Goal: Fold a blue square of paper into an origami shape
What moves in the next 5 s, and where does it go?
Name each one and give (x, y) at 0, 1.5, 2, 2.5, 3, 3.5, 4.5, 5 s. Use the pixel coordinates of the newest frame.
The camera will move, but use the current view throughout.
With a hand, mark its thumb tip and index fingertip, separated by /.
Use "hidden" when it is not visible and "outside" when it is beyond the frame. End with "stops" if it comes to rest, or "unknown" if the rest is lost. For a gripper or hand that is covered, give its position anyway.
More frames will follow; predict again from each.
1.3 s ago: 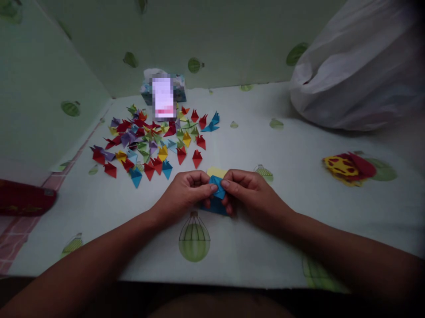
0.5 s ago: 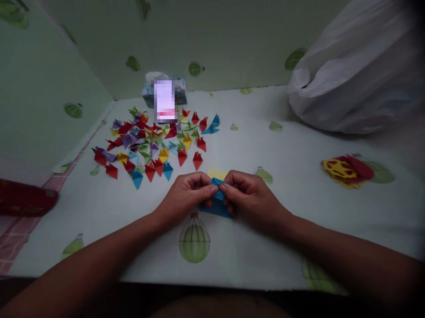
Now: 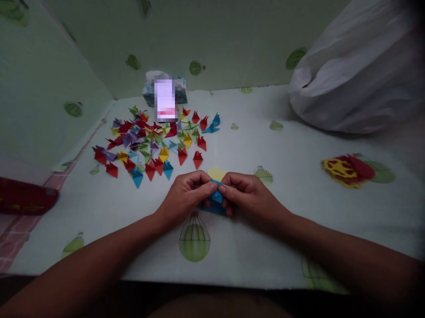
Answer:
small folded blue origami paper: (217, 192) (218, 183) (217, 193) (220, 188) (222, 186) (221, 187) stops
left hand: (220, 185)/(211, 193) (224, 186)/(215, 193) (227, 199)/(216, 199) (228, 194)/(219, 198) (220, 184)/(211, 196) (226, 188)/(215, 196) (216, 179)/(213, 192) (218, 180)/(213, 193)
right hand: (214, 189)/(227, 197) (216, 186)/(226, 194) (215, 188)/(224, 195) (218, 181)/(228, 193) (222, 177)/(232, 192) (223, 178)/(229, 194) (218, 187)/(227, 191) (219, 187)/(229, 192)

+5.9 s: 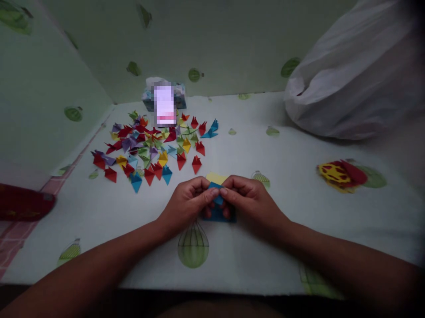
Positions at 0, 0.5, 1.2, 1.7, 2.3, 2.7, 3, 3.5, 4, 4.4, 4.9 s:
small folded blue origami paper: (218, 193) (218, 193) (215, 185) (217, 193) (211, 188) (216, 195) (219, 199) (216, 199) (217, 196) stops
left hand: (222, 190)/(214, 198) (219, 188)/(212, 198) (217, 189)/(209, 190) (222, 193)/(215, 193) (214, 185)/(207, 179) (218, 190)/(212, 189) (222, 193)/(219, 189) (216, 189)/(218, 188) (215, 191)/(215, 183) (215, 192)/(213, 184) (219, 192)/(214, 190)
right hand: (217, 190)/(225, 200) (216, 190)/(227, 201) (222, 181)/(225, 191) (216, 194)/(225, 195) (219, 197)/(217, 193) (220, 192)/(221, 187) (222, 193)/(220, 193) (225, 191)/(217, 196) (222, 189)/(220, 187) (220, 193)/(225, 197) (221, 193)/(225, 197)

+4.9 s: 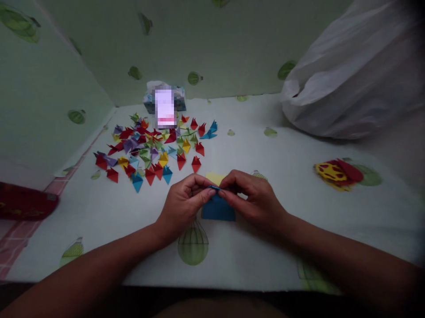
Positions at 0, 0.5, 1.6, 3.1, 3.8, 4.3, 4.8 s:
left hand: (218, 190)/(212, 189) (216, 192)/(214, 189) (217, 190)/(214, 190) (217, 186)/(213, 194) (221, 191)/(217, 199) (221, 191)/(217, 199) (221, 196)/(219, 190)

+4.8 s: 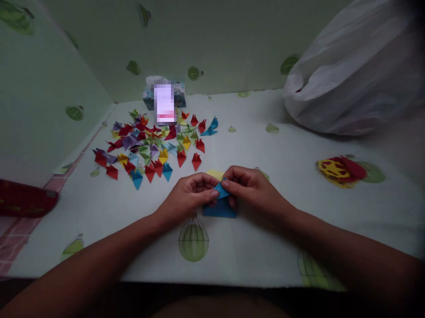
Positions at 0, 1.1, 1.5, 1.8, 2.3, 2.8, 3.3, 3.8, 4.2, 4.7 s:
left hand: (222, 193)/(220, 187) (218, 188)/(214, 185) (216, 188)/(212, 187) (215, 187)/(211, 184) (217, 188)/(213, 186) (220, 187)/(214, 186) (218, 187)/(214, 185) (221, 189)/(216, 196) (217, 184)/(213, 193) (215, 182)/(211, 189)
right hand: (218, 181)/(228, 188) (218, 181)/(225, 191) (217, 183)/(224, 192) (216, 188)/(222, 190) (220, 189)/(224, 188) (222, 189)/(220, 190) (217, 188)/(220, 191) (218, 183)/(225, 196) (222, 177)/(223, 186) (217, 189)/(221, 189)

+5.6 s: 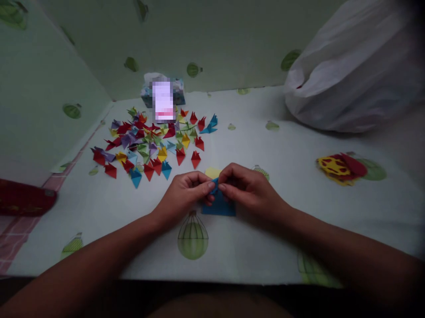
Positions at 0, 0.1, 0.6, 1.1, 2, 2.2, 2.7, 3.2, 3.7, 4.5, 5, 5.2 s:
left hand: (219, 183)/(214, 190) (217, 182)/(214, 189) (220, 183)/(215, 191) (220, 188)/(217, 189) (217, 183)/(208, 178) (216, 182)/(209, 181) (215, 184)/(207, 184) (214, 188)/(209, 190) (217, 188)/(207, 181) (213, 181)/(214, 175) (212, 180)/(212, 180) (212, 180)/(212, 180)
right hand: (220, 187)/(223, 187) (220, 183)/(220, 177) (217, 182)/(220, 183) (216, 187)/(219, 181) (218, 181)/(228, 188) (217, 183)/(227, 191) (218, 180)/(225, 192) stops

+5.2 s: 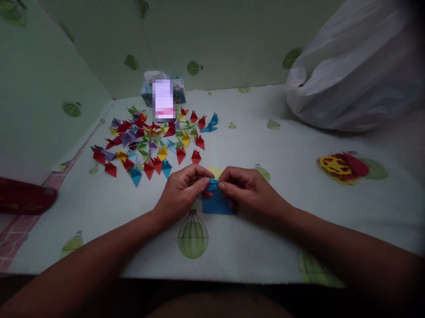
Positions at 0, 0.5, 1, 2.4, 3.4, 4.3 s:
right hand: (217, 187)/(224, 192) (219, 187)/(226, 194) (221, 186)/(228, 196) (219, 180)/(228, 191) (217, 184)/(224, 191) (217, 178)/(225, 193)

